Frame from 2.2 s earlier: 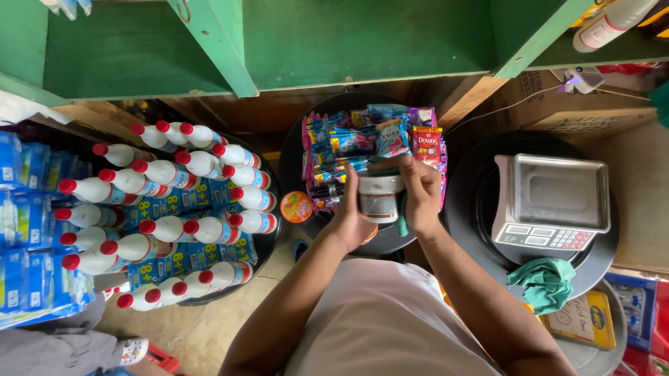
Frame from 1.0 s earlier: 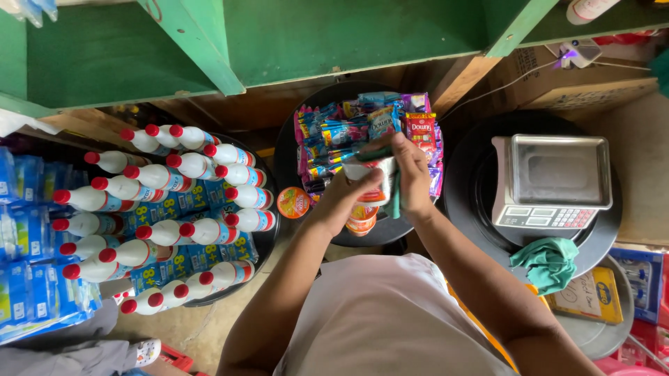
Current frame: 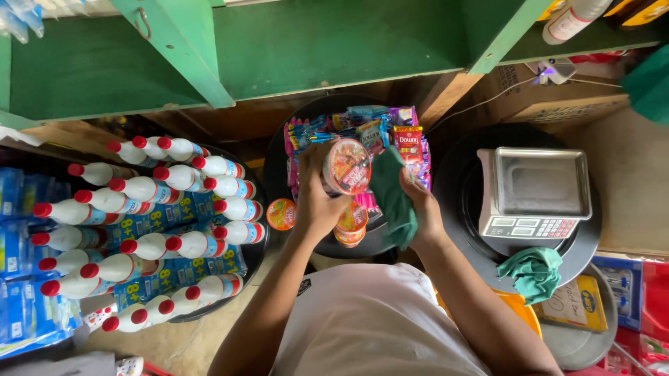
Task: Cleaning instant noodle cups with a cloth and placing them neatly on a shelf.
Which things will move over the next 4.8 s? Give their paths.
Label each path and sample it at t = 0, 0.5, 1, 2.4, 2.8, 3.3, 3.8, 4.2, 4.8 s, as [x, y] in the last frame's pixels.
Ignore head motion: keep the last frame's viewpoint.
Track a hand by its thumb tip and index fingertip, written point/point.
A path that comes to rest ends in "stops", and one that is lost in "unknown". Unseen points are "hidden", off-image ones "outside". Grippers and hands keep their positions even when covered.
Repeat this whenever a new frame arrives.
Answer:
green wiping cloth: [394, 196] [353, 174] [371, 179] [347, 149] stops
black, red and white noodle cup: [347, 168] [337, 176] [275, 183] [334, 119] [277, 9] outside outside outside outside
left hand: [358, 192]/[337, 143] [358, 196]/[336, 150] [298, 200]/[264, 165] [334, 152]/[312, 102] [290, 75]/outside outside outside outside outside
right hand: [403, 171]/[381, 160] [350, 196]/[347, 155] [374, 163]/[374, 160] [344, 163]/[354, 111] [307, 69]/outside outside outside outside outside

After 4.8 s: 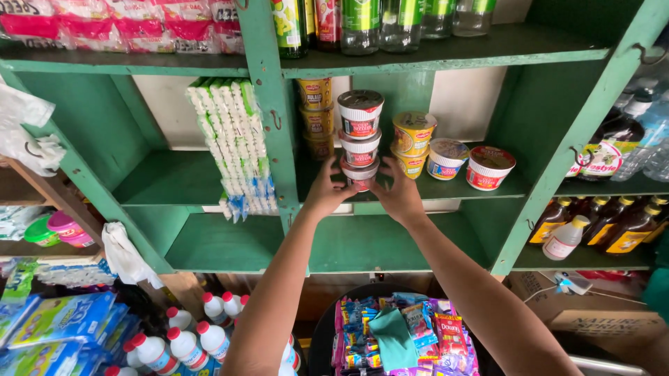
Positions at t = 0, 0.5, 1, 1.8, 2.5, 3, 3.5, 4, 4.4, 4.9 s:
black, red and white noodle cup: [360, 114] [359, 112] [353, 95] [352, 98] [352, 95] [351, 97] [352, 90] [352, 90] hidden hidden
black, red and white noodle cup: [360, 151] [356, 143] [346, 113] [346, 116] [348, 117] [349, 121] [352, 118] hidden hidden hidden
black, red and white noodle cup: [360, 178] [357, 170] [350, 145] [348, 144] [350, 142] [350, 144] [353, 142] [353, 142] hidden hidden
left hand: [359, 189]/[334, 155] [358, 178]/[341, 159] [350, 159]/[338, 151] [341, 164]/[332, 145] [342, 163]/[333, 143] [342, 162]/[333, 147] [343, 156]/[334, 154] [366, 225]/[349, 195] outside/[359, 350] outside
right hand: [370, 182]/[388, 155] [356, 177]/[372, 157] [351, 156]/[365, 145] [351, 151]/[363, 142] [354, 149]/[363, 143] [354, 149]/[362, 145] [353, 173]/[375, 142] [404, 334]/[402, 306] outside/[404, 369] [384, 365]/[379, 348]

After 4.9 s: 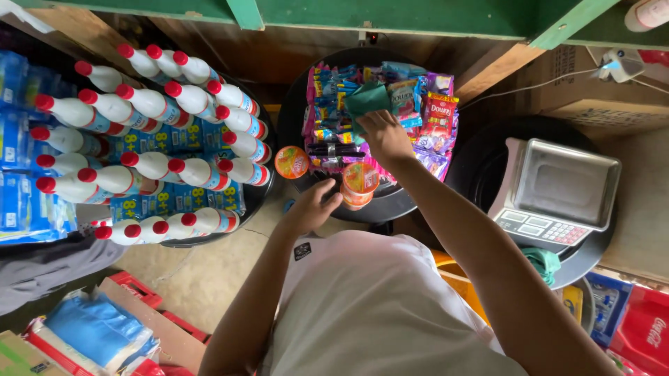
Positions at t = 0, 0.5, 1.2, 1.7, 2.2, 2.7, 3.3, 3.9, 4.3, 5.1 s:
green wiping cloth: [368, 104] [421, 122] [487, 186] [505, 157] [522, 173] [500, 172] [480, 165] [497, 144] [486, 158] [417, 137]
orange and white noodle cup: [361, 180] [361, 180] [361, 180] [371, 178] [380, 176] [371, 168] [382, 154] [424, 178] [425, 183] [373, 168]
left hand: [340, 197]/[333, 181] [350, 188]/[349, 170] [482, 178]/[484, 171] [426, 159]/[422, 137] [393, 193]/[372, 158] [379, 182]/[352, 148] [366, 148]/[369, 130] [429, 170]/[425, 161] [419, 159]/[427, 162] [355, 135]/[376, 138]
right hand: [362, 135]/[359, 118] [456, 120]/[431, 108] [501, 163]/[445, 159] [488, 147]/[446, 139] [501, 186]/[495, 165] [507, 170]/[479, 162] [504, 166]/[472, 154] [455, 158]/[436, 152] [470, 158]/[440, 166] [383, 148]/[381, 138]

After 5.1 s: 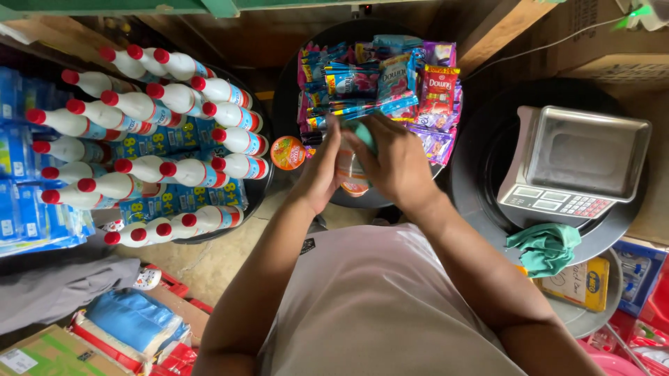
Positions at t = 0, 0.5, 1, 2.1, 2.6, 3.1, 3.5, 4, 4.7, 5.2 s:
green wiping cloth: [364, 137] [363, 123] [374, 116] [385, 133] [380, 159] [399, 135] [337, 139] [337, 106] outside outside
orange and white noodle cup: [351, 160] [347, 151] [352, 145] [331, 134] [328, 108] [339, 119] [335, 108] [280, 72] outside outside
left hand: [331, 125]/[357, 125] [334, 125]/[358, 120] [322, 112]/[360, 121] [277, 113]/[354, 115] [373, 142]/[316, 71] [367, 142]/[330, 86] [354, 137]/[338, 94] [313, 90]/[271, 32] outside outside
right hand: [356, 139]/[355, 128] [347, 124]/[357, 112] [357, 113]/[367, 117] [411, 120]/[376, 124] [398, 131]/[373, 124] [427, 126]/[394, 120] [336, 189]/[329, 145] [344, 152]/[336, 116] outside outside

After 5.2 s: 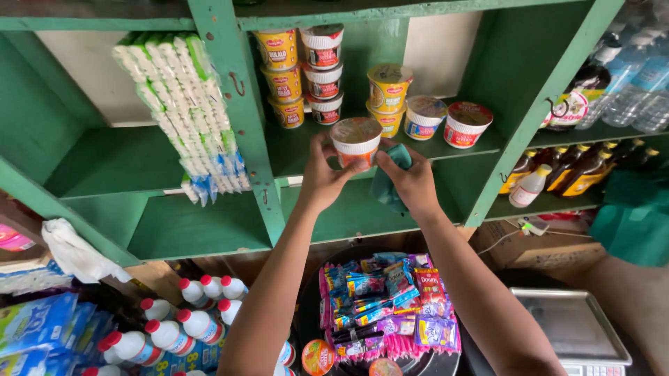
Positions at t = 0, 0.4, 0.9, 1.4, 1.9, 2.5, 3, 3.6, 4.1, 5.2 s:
green wiping cloth: [390, 178] [381, 170] [399, 204] [432, 338] [430, 357] [429, 355] [381, 291] [388, 271] [394, 271] [380, 279]
orange and white noodle cup: [318, 357] [318, 357] [318, 357] [318, 357] [323, 357] [350, 353] [376, 318] [370, 286] [375, 284] [358, 285]
left hand: [362, 161]/[331, 131] [364, 157]/[330, 128] [350, 191]/[303, 156] [323, 349]/[312, 328] [334, 373]/[306, 346] [361, 367]/[318, 347] [356, 305]/[374, 297] [356, 290]/[364, 283] [353, 281]/[359, 268] [359, 284]/[357, 273]
right hand: [379, 156]/[379, 143] [369, 150]/[373, 153] [401, 184]/[395, 176] [451, 334]/[445, 332] [447, 333]/[432, 343] [447, 347]/[435, 347] [388, 319]/[372, 297] [390, 291]/[383, 261] [390, 296]/[390, 264] [379, 318]/[376, 280]

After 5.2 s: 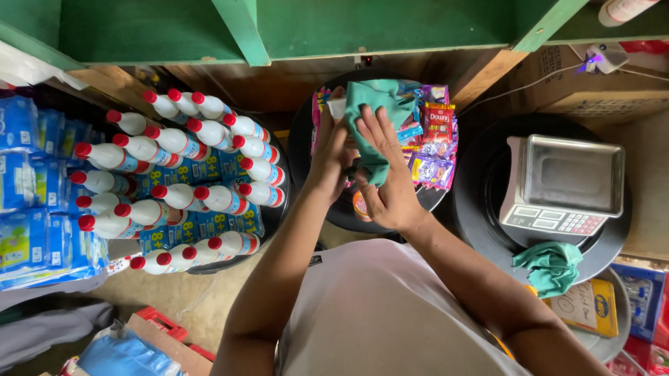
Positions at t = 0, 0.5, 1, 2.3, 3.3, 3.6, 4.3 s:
green wiping cloth: [374, 121] [392, 152] [384, 159] [367, 128] [417, 161] [383, 181] [383, 115]
orange and white noodle cup: [343, 123] [358, 109] [341, 102] [351, 144] [331, 131] [331, 148] [325, 71]
left hand: [347, 120]/[350, 102] [383, 144]/[338, 82] [369, 132]/[322, 77] [374, 166]/[367, 115] [353, 150]/[325, 113] [311, 143]/[335, 133] [336, 90]/[323, 48]
right hand: [362, 170]/[368, 121] [415, 137]/[390, 123] [416, 148]/[387, 139] [383, 189]/[364, 122] [410, 142]/[406, 143] [363, 159]/[361, 147] [347, 96]/[348, 77]

